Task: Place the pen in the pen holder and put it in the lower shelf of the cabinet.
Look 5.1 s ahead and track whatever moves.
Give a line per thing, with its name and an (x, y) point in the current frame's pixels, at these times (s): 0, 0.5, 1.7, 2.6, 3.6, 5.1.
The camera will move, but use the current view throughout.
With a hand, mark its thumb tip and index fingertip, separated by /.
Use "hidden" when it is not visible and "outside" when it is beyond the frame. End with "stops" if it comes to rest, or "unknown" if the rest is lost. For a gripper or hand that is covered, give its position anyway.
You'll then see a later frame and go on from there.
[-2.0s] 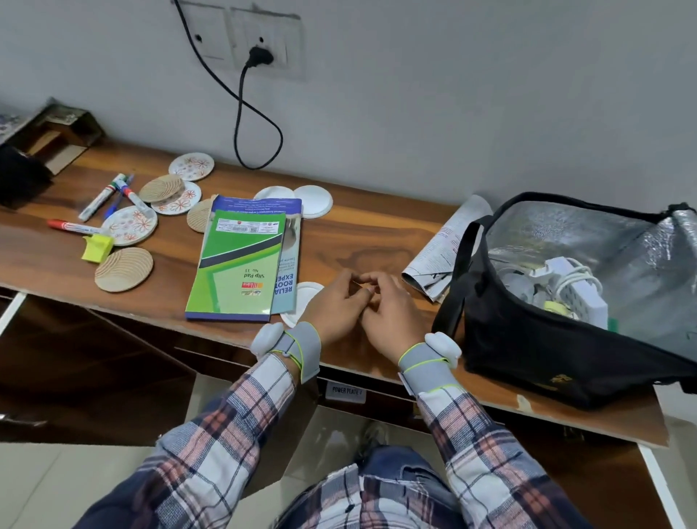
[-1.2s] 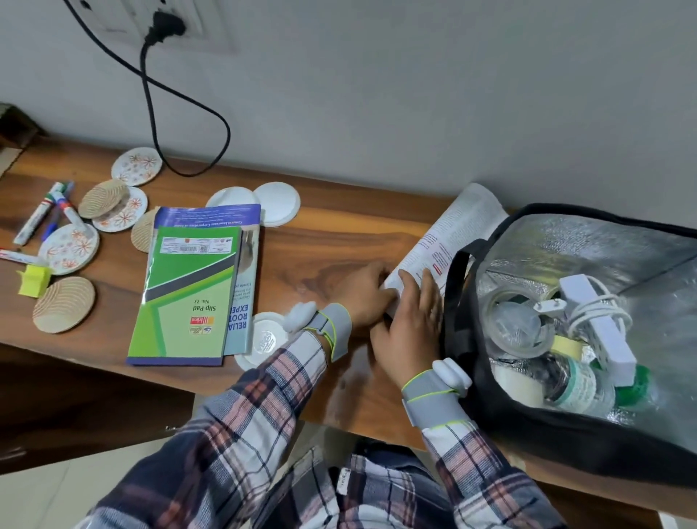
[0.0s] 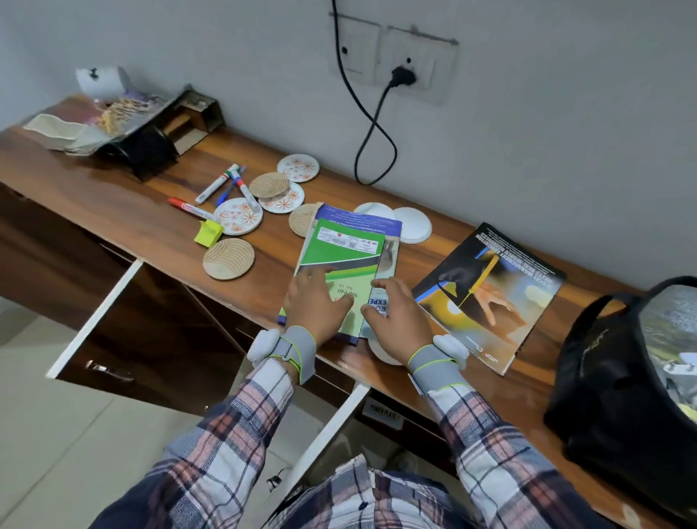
green notepad and blue booklet stack: (344, 270) (344, 273) (490, 304) (486, 291) stops
white round lid: (381, 349) (381, 349) (381, 349) (389, 335) (381, 316) (377, 316)
left hand: (348, 294)/(328, 268) (322, 292)/(296, 279) (461, 319)/(454, 287) (375, 336)/(382, 312) (389, 337)/(371, 294) (71, 426)/(79, 369)
right hand: (366, 305)/(372, 285) (355, 305)/(354, 278) (484, 332)/(488, 315) (381, 351)/(393, 324) (392, 344)/(380, 302) (86, 428)/(80, 379)

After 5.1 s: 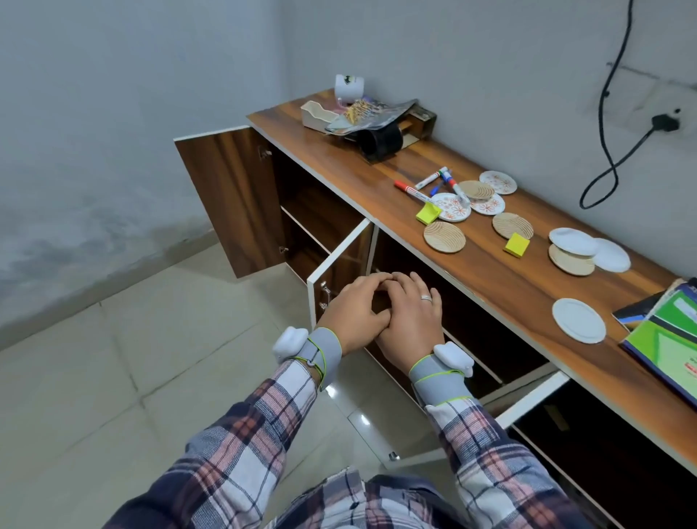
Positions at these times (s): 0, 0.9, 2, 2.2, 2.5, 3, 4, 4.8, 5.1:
black mesh pen holder: (379, 142) (379, 142) (379, 142) (379, 142) (379, 142) (376, 143) (381, 158) (393, 158) (392, 157)
green-capped marker: (428, 180) (428, 180) (428, 180) (428, 180) (428, 180) (428, 180) (428, 180) (429, 171) (446, 144)
left hand: (384, 309)/(389, 273) (379, 213)/(385, 197) (341, 173)/(351, 163) (346, 174)/(352, 158) (361, 157)/(361, 137) (366, 138)/(369, 145) (363, 157)/(388, 151) (384, 163)/(399, 143) (382, 162)/(398, 142)
right hand: (380, 316)/(377, 282) (375, 220)/(375, 204) (334, 177)/(347, 167) (340, 174)/(355, 165) (355, 160)/(380, 153) (368, 147)/(393, 130) (392, 146)/(379, 160) (419, 175)/(423, 180) (423, 152)/(431, 154)

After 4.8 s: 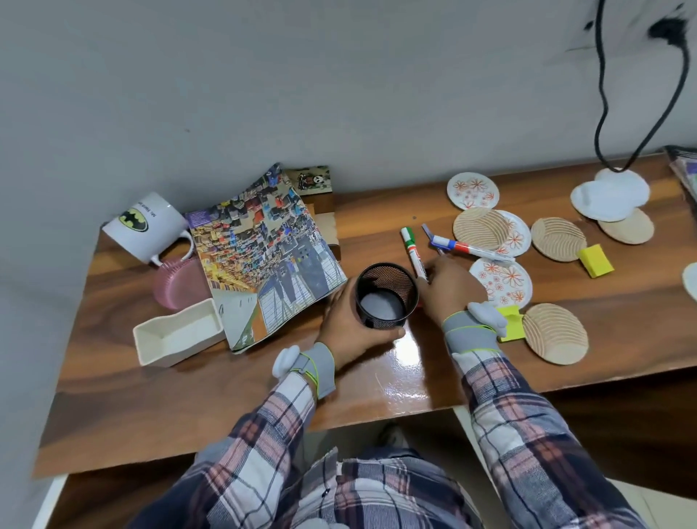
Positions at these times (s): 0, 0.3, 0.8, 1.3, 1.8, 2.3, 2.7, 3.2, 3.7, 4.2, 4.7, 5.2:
black mesh pen holder: (386, 296) (387, 296) (379, 296) (386, 295) (385, 296) (387, 295) (386, 295) (382, 296) (357, 323) (343, 362) (328, 494) (354, 475)
green-capped marker: (414, 253) (435, 219) (390, 284) (404, 286) (388, 278) (398, 283) (399, 282) (389, 280) (362, 308) (346, 352) (336, 493) (364, 471)
blue pen: (431, 239) (431, 239) (431, 239) (431, 239) (424, 257) (445, 253) (448, 259) (393, 286) (371, 303) (363, 341) (355, 481) (377, 467)
left hand: (409, 328)/(379, 273) (407, 330)/(378, 274) (399, 333)/(385, 280) (406, 329)/(378, 279) (407, 329)/(377, 279) (405, 330)/(377, 279) (405, 333)/(378, 280) (402, 336)/(380, 285) (377, 350)/(363, 309) (354, 415)/(346, 352) outside/(333, 464) (328, 509)/(337, 450)
right hand: (421, 275)/(425, 272) (427, 258)/(432, 248) (378, 295)/(386, 279) (444, 255)/(440, 254) (428, 280)/(422, 273) (447, 255)/(440, 241) (456, 246)/(449, 236) (398, 305)/(411, 268) (334, 361)/(374, 296) (303, 407)/(358, 348) outside/(338, 506) (316, 508)/(370, 478)

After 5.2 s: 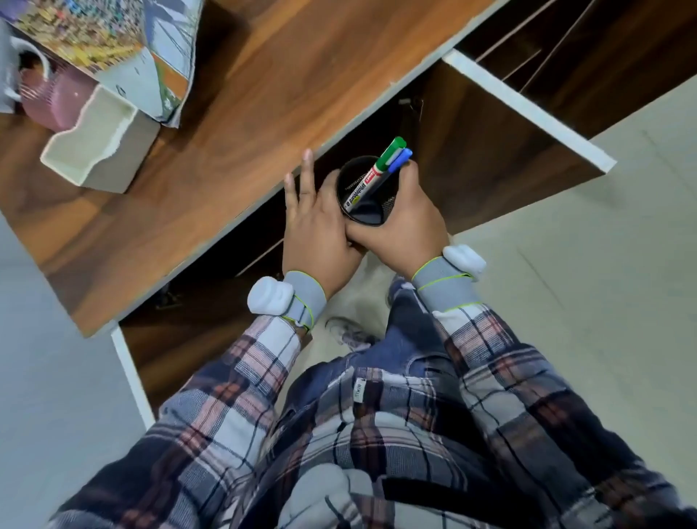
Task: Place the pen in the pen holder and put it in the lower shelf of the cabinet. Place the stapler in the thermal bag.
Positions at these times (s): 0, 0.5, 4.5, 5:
black mesh pen holder: (368, 191) (381, 204) hidden hidden
green-capped marker: (374, 175) (388, 191) hidden hidden
blue pen: (388, 172) (399, 188) hidden hidden
left hand: (358, 230)/(337, 174) (382, 246)/(360, 193) unknown
right hand: (339, 220)/(380, 172) (363, 221)/(394, 183) (291, 240)/(290, 240) (205, 243)/(205, 234)

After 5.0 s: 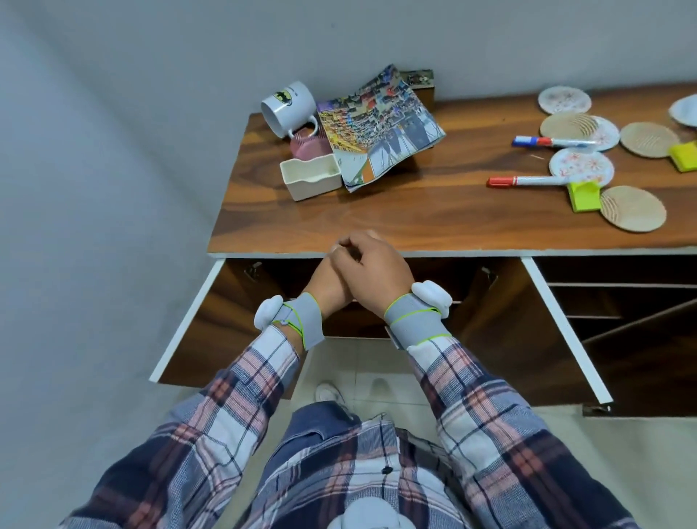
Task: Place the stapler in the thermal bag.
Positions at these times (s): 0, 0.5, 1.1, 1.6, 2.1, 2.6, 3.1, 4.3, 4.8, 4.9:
colorful crowd-cover magazine: (378, 128) (358, 105) (370, 118) (363, 116) (396, 102) (441, 162) (457, 169) (474, 182) stops
black stapler: hidden hidden hidden hidden (351, 135) (351, 135) (351, 135) (350, 131) (363, 131) (369, 133)
right hand: (337, 245)/(336, 243) (354, 160)/(360, 143) (394, 140)/(410, 120) (396, 138)/(412, 112) (411, 139)/(419, 127) (436, 185)/(457, 173) (428, 193)/(440, 174) (354, 150)/(362, 140) (371, 154)/(381, 141) (376, 159)/(388, 146)

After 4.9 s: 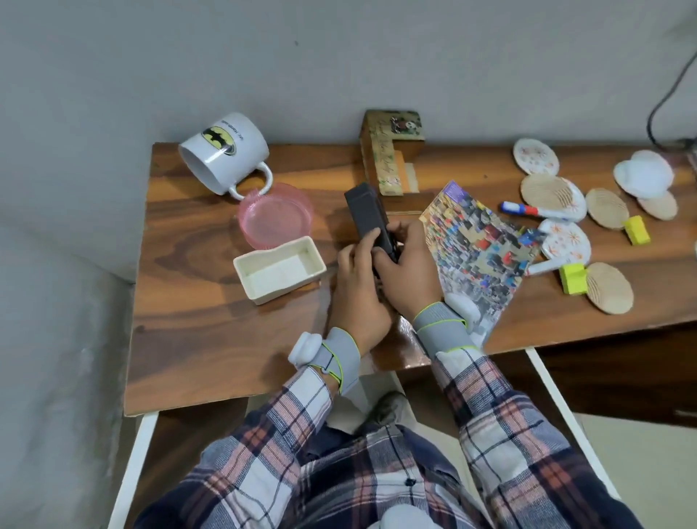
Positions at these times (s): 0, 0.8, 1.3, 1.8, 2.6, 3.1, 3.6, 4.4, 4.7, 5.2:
black stapler: (370, 221) outside outside outside outside outside outside outside outside hidden
left hand: (386, 292)/(372, 233) (629, 452)/(668, 418) outside outside outside outside outside outside outside outside
right hand: (376, 250)/(388, 230) (639, 443)/(680, 440) outside outside outside outside outside outside outside outside

